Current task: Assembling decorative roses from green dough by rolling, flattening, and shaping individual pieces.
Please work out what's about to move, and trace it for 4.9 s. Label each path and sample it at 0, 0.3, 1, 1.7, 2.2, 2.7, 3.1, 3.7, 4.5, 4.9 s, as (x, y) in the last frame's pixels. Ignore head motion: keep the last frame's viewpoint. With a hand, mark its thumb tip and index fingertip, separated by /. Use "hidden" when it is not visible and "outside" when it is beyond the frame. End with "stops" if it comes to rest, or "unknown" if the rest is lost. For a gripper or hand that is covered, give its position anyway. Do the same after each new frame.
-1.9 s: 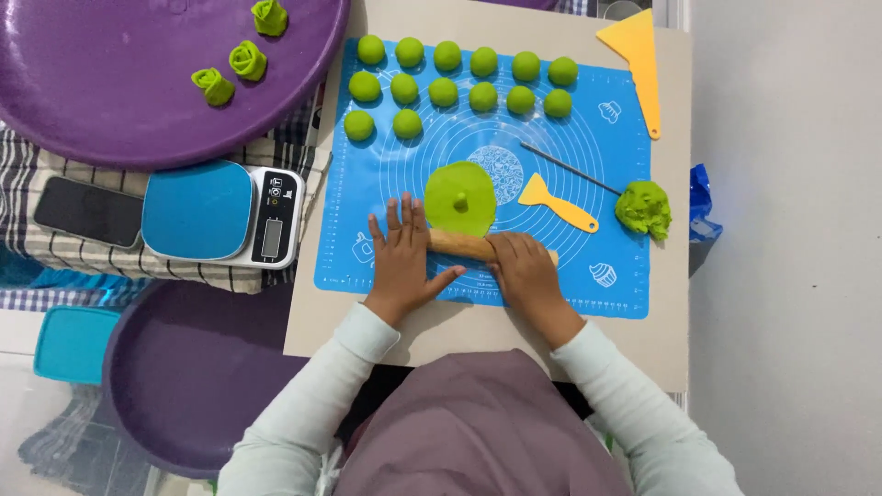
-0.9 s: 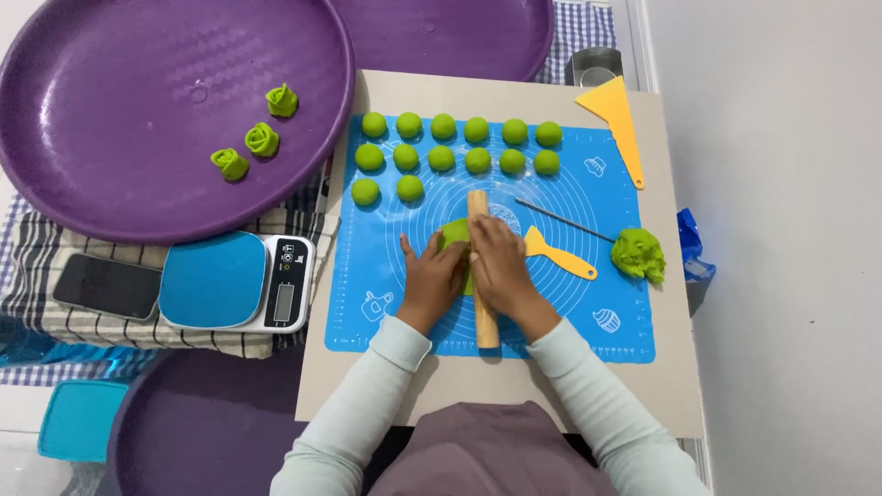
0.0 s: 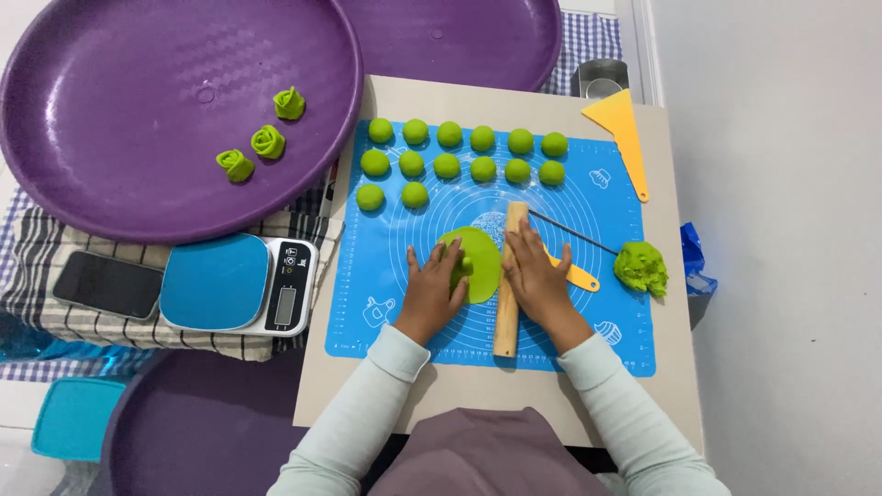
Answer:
wooden rolling pin: (511, 280) (509, 279) (504, 276) (446, 283) (448, 281) (446, 279) (464, 281) (608, 176) (599, 167) (603, 176)
left hand: (463, 279)/(461, 239) (463, 280)/(457, 236) (465, 285)/(426, 227) (400, 251)/(386, 213) (403, 249)/(391, 214) (404, 250)/(393, 214) (404, 252)/(398, 217) (470, 297)/(437, 237) (464, 301)/(438, 240) (462, 291)/(437, 241)
right hand: (503, 260)/(507, 233) (504, 258)/(511, 230) (497, 287)/(518, 237) (442, 292)/(447, 243) (441, 291)/(446, 243) (436, 288)/(439, 246) (458, 299)/(467, 235) (609, 195)/(614, 160) (591, 196)/(604, 168) (565, 283)/(577, 272)

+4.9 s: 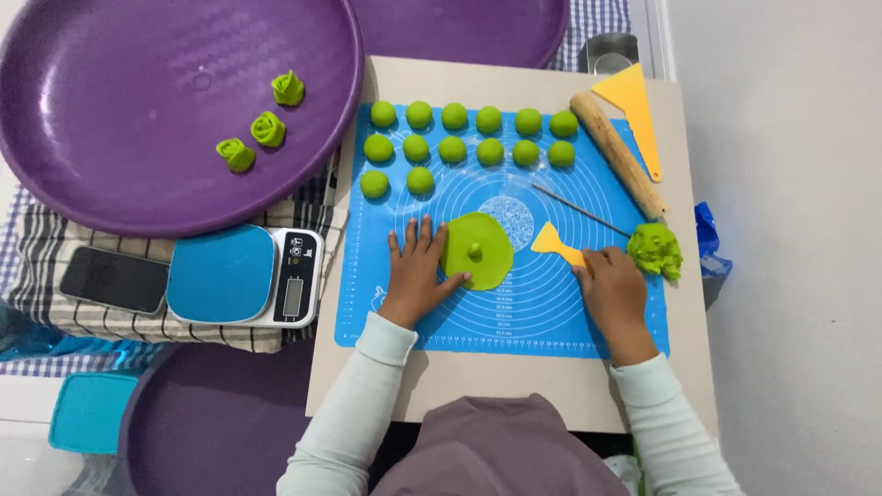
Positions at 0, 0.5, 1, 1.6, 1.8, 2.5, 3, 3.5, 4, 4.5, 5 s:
small yellow scraper: (568, 254) (565, 237) (552, 216) (514, 245) (508, 247) (507, 252) (523, 261) (543, 266) (521, 219) (504, 228) (499, 232)
left hand: (470, 276)/(444, 226) (472, 258)/(474, 241) (480, 250)/(475, 240) (472, 258)/(478, 245) (473, 257)/(478, 246) (476, 257)/(480, 245) (476, 259)/(481, 246) (477, 264)/(480, 240) (474, 277)/(473, 230) stops
right hand: (576, 266)/(587, 254) (575, 252)/(577, 240) (561, 207)/(560, 209) (502, 249)/(511, 251) (496, 251)/(504, 249) (497, 256)/(503, 255) (508, 264)/(517, 263) (532, 270)/(540, 271) (507, 223)/(516, 202) (493, 232)/(495, 215) (488, 234)/(492, 230)

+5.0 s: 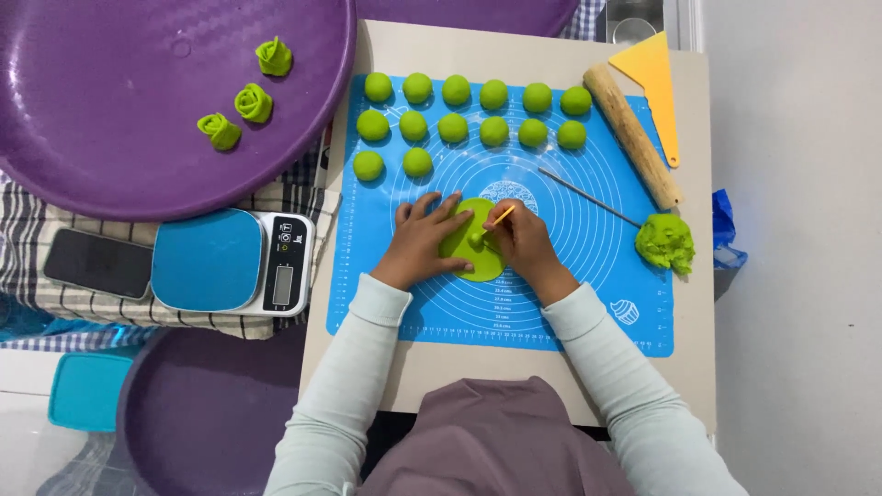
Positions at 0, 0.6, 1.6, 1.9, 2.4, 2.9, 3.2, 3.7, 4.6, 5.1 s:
small yellow scraper: (499, 219) (519, 204) (538, 186) (538, 182) (540, 180) (541, 181) (546, 181) (507, 175) (477, 209) (479, 212)
left hand: (470, 267)/(471, 215) (470, 266)/(470, 215) (468, 268)/(459, 209) (469, 271)/(454, 211) (469, 271)/(456, 211) (469, 270)/(456, 210) (467, 270)/(452, 208) (461, 270)/(444, 206) stops
right hand: (488, 220)/(492, 216) (503, 205)/(513, 202) (515, 195)/(531, 180) (513, 194)/(530, 185) (516, 192)/(531, 185) (518, 190)/(533, 184) (524, 186)/(538, 180) (486, 180)/(495, 165) (463, 215)/(459, 197) (468, 220)/(462, 205)

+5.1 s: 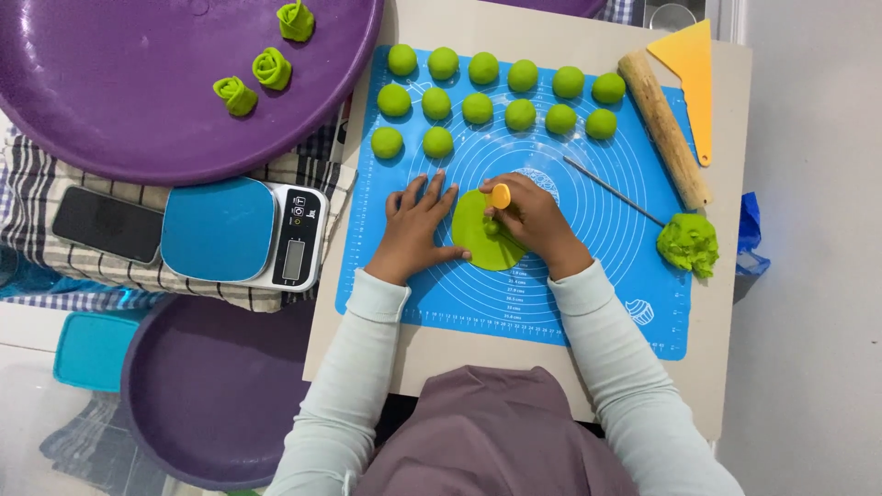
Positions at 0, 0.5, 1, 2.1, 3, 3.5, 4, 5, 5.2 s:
small yellow scraper: (499, 198) (497, 169) (501, 150) (478, 237) (440, 202) (463, 213) stops
left hand: (469, 256)/(457, 188) (469, 256)/(457, 186) (470, 256)/(457, 187) (481, 227)/(482, 203) (461, 202)/(458, 196) (474, 213)/(466, 210) (476, 220)/(466, 209) stops
right hand: (487, 207)/(482, 190) (483, 180)/(481, 172) (481, 163)/(482, 151) (477, 236)/(476, 217) (552, 163)/(553, 154) (545, 165)/(549, 155) (544, 166)/(546, 157) (537, 171)/(542, 159) (537, 171)/(542, 159)

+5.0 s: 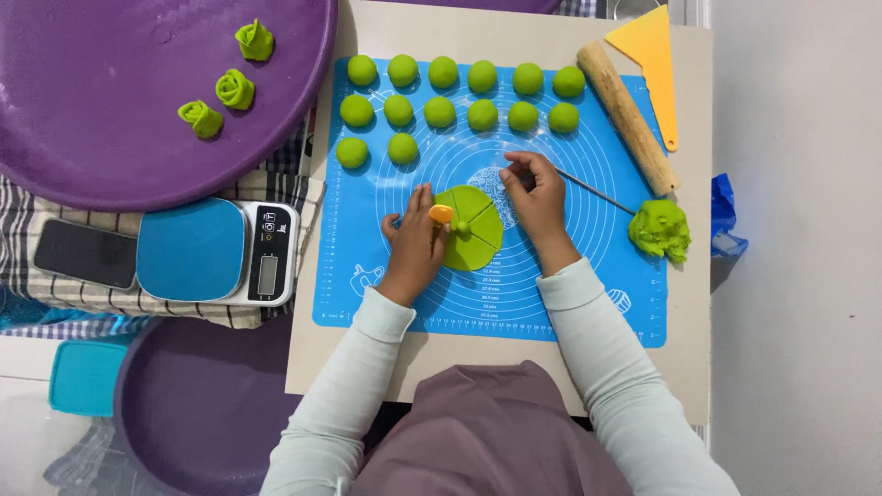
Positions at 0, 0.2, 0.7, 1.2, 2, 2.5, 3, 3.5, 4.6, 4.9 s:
small yellow scraper: (441, 215) (439, 217) (427, 215) (398, 206) (468, 217) (499, 256) (480, 245) (468, 246) (518, 173) (512, 158)
left hand: (446, 224)/(441, 202) (445, 225)/(441, 207) (434, 223)/(429, 207) (407, 216)/(400, 198) (443, 231)/(450, 216) (414, 215)/(418, 192) (419, 215)/(420, 195) (419, 214)/(421, 197) (440, 193)/(443, 185) (442, 198)/(444, 191)
right hand: (502, 169)/(506, 156) (502, 169)/(506, 157) (503, 171)/(506, 157) (501, 173)/(505, 158) (437, 262)/(445, 210) (478, 266)/(491, 232) (460, 256)/(473, 232) (457, 255)/(458, 239) (520, 190)/(528, 158) (492, 183)/(492, 157)

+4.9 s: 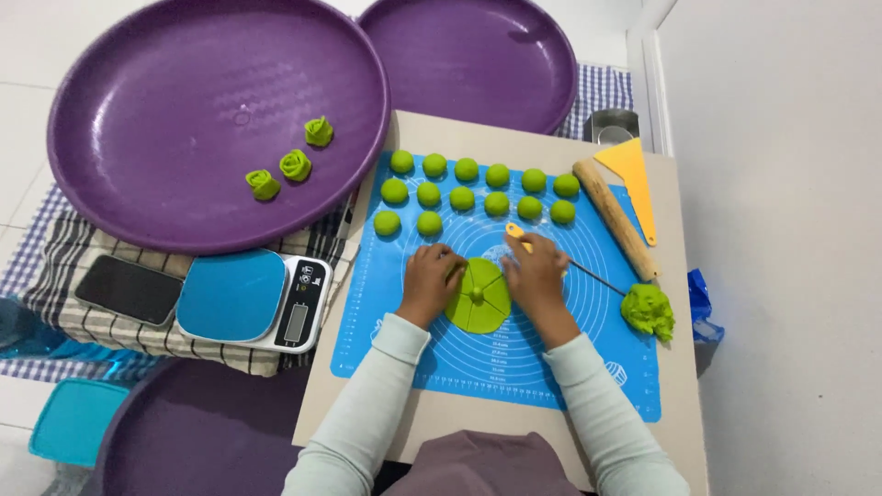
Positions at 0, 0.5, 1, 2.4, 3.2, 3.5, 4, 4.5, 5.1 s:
small yellow scraper: (524, 241) (538, 257) stops
left hand: (460, 269)/(463, 264) (453, 266)/(458, 252) (455, 274)/(457, 272) (458, 293)/(457, 269) (467, 302)/(468, 278) (468, 305)/(470, 280) (470, 308)/(471, 280) (472, 308)/(472, 279) (473, 308)/(468, 270)
right hand: (504, 261)/(506, 239) (465, 267)/(462, 264) (470, 264)/(465, 267) (471, 272)/(470, 272) (470, 275)/(472, 273) (469, 277)/(471, 275) (472, 275)/(474, 274) stops

